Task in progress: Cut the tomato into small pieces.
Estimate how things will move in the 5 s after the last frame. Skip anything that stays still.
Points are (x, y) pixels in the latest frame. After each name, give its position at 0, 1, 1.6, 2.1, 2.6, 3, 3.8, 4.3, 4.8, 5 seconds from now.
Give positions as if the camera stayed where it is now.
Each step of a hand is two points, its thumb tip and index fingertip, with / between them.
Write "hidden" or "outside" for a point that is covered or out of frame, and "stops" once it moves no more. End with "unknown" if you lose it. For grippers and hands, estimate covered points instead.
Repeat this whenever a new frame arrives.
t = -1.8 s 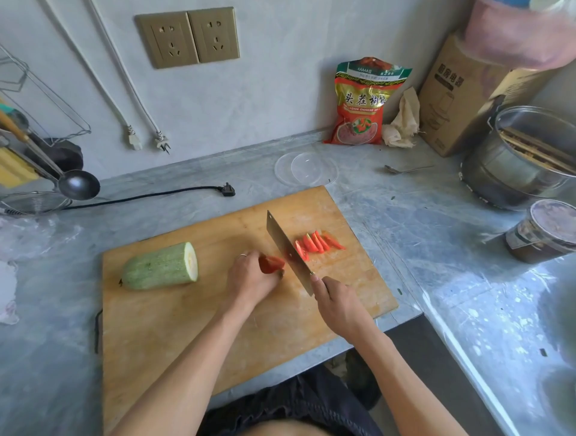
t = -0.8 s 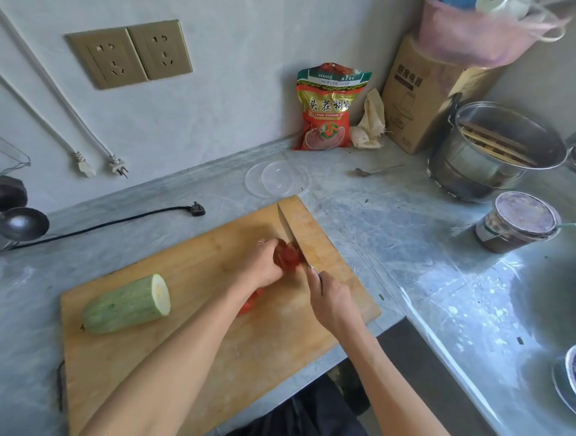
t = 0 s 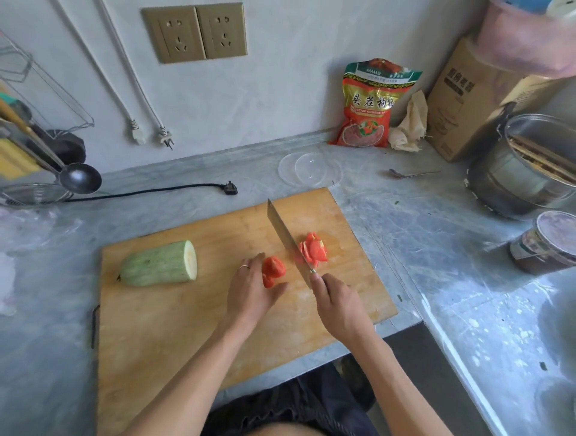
steel cleaver: (291, 244) (273, 256) (278, 251) (286, 257) (281, 255) (278, 256) (275, 252) (285, 249) (282, 261) (282, 264)
left hand: (287, 286)/(264, 260) (281, 276)/(278, 271) (280, 280)/(275, 274) (278, 279)/(276, 270) (281, 275)/(275, 271) (281, 274)/(276, 271) (280, 276)/(274, 272) (281, 279)/(277, 271) (276, 279)/(276, 277) (275, 280)/(276, 278)
right hand: (314, 275)/(326, 300) (295, 281)/(308, 304) (300, 278)/(313, 303) (312, 279)/(319, 297) (305, 278)/(313, 299) (300, 281)/(310, 301) (292, 276)/(302, 294) (304, 272)/(305, 298) (303, 282)/(306, 302) (305, 287)/(299, 311)

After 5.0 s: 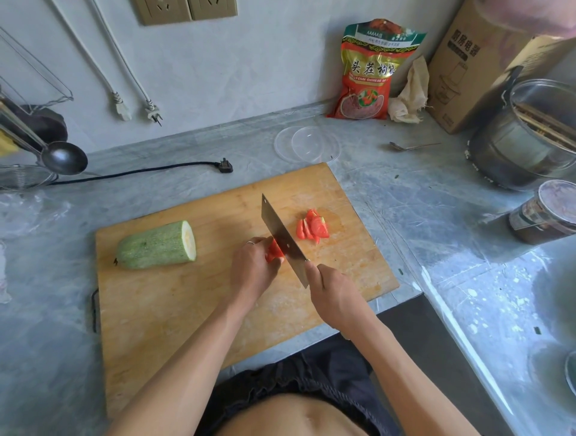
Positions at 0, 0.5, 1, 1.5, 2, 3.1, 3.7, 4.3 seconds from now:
steel cleaver: (284, 241) (283, 239) (279, 234) (280, 236) (276, 234) (274, 231) (283, 204) (278, 231)
right hand: (309, 264)/(303, 287) (306, 264)/(315, 291) (307, 254)/(305, 271) (305, 256)/(302, 270) (295, 260)/(308, 283) (292, 261)/(304, 277) (303, 222)/(302, 251) (299, 254)/(305, 275)

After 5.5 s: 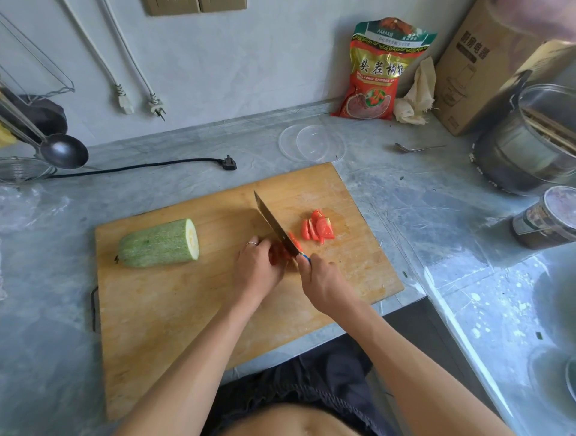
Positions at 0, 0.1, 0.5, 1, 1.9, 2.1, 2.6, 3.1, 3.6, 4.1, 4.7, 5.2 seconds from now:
steel cleaver: (279, 230) (276, 226) (279, 210) (306, 194) (334, 205) (320, 209) (284, 240) (279, 244) (284, 245) (287, 245) (289, 242) (292, 243)
red tomato chunk: (280, 252) (279, 252) (280, 252) (287, 247) (271, 262) (271, 262) (268, 261) (271, 265) (266, 261) (264, 255) (265, 255) (274, 261)
left hand: (284, 254)/(278, 251) (284, 255)/(278, 252) (285, 257)/(282, 250) (287, 255)/(282, 243) (296, 229)/(300, 204) (277, 238)/(284, 215) (267, 274)/(265, 253) (285, 272)/(269, 254) (275, 265)/(264, 241) (276, 257)/(262, 236) (275, 259)/(263, 249) (274, 250)/(263, 265)
right hand: (300, 257)/(311, 272) (296, 253)/(308, 269) (301, 227)/(303, 254) (330, 225)/(326, 252) (359, 237)/(354, 263) (346, 239)/(345, 265) (310, 265)/(318, 287) (304, 268)/(310, 292) (309, 266)/(312, 291) (311, 266)/(315, 292) (314, 262)/(313, 291) (316, 262)/(314, 291)

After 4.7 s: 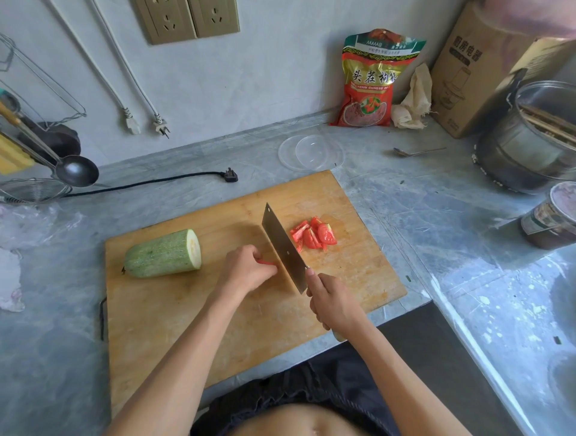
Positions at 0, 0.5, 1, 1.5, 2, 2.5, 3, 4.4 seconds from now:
steel cleaver: (285, 248) (288, 248) (284, 249) (277, 244) (280, 249) (280, 246) (279, 248) (269, 242)
left hand: (274, 265)/(261, 256) (272, 256)/(262, 272) (276, 262)/(277, 273) (277, 260)/(275, 273) (276, 259)/(278, 271) (276, 259)/(277, 271) (273, 258)/(276, 269) (272, 256)/(272, 264)
right hand: (309, 267)/(311, 296) (311, 267)/(312, 296) (303, 274)/(311, 303) (292, 268)/(297, 289) (296, 271)/(300, 292) (301, 267)/(297, 277) (310, 288)/(303, 276) (285, 272)/(292, 297)

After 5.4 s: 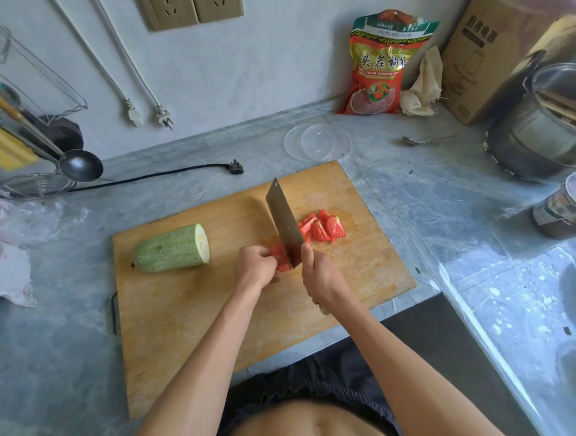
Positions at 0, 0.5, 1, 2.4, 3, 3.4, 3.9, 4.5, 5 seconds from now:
steel cleaver: (287, 225) (287, 226) (289, 233) (273, 232) (272, 232) (276, 239) (270, 237) (279, 236) (283, 238)
red tomato chunk: (280, 258) (271, 255) (271, 256) (270, 254) (269, 252) (270, 252) (267, 251) (270, 253) (277, 261)
left hand: (276, 262)/(283, 262) (283, 254)/(277, 253) (268, 259)/(273, 250) (275, 254)/(279, 256) (277, 253)/(278, 261) (276, 255)/(278, 255) (274, 257)/(278, 253) (273, 259)/(279, 254) (273, 249)/(272, 254)
right hand: (304, 242)/(302, 269) (308, 247)/(305, 275) (311, 255)/(311, 282) (303, 260)/(289, 267) (293, 250)/(285, 282) (292, 272)/(296, 289) (287, 267)/(296, 289) (299, 260)/(302, 281) (307, 263)/(313, 287)

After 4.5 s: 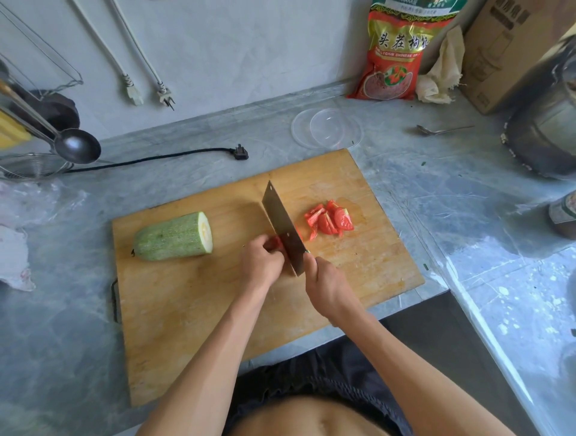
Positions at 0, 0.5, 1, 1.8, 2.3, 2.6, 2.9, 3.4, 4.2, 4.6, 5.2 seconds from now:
steel cleaver: (285, 228) (290, 231) (287, 237) (286, 242) (294, 242) (293, 246) (293, 244) (301, 241) (293, 234) stops
red tomato chunk: (275, 245) (282, 253) (283, 252) (286, 256) (287, 253) (289, 255) (290, 254) (294, 252) stops
left hand: (278, 251)/(284, 246) (278, 241)/(277, 246) (280, 244)/(283, 246) (285, 247)/(283, 250) (289, 260)/(297, 263) (292, 257)/(298, 262) (292, 258)/(299, 265) (289, 256)/(296, 267) (298, 251)/(302, 260) (299, 249)/(303, 255) (296, 252)/(303, 253)
right hand: (306, 254)/(308, 275) (315, 258)/(320, 282) (313, 265)/(320, 292) (308, 272)/(315, 293) (314, 270)/(322, 297) (315, 276)/(324, 303) (314, 276)/(322, 303) (324, 271)/(331, 301) (309, 269)/(314, 291) (310, 269)/(314, 288) (309, 269)/(317, 287)

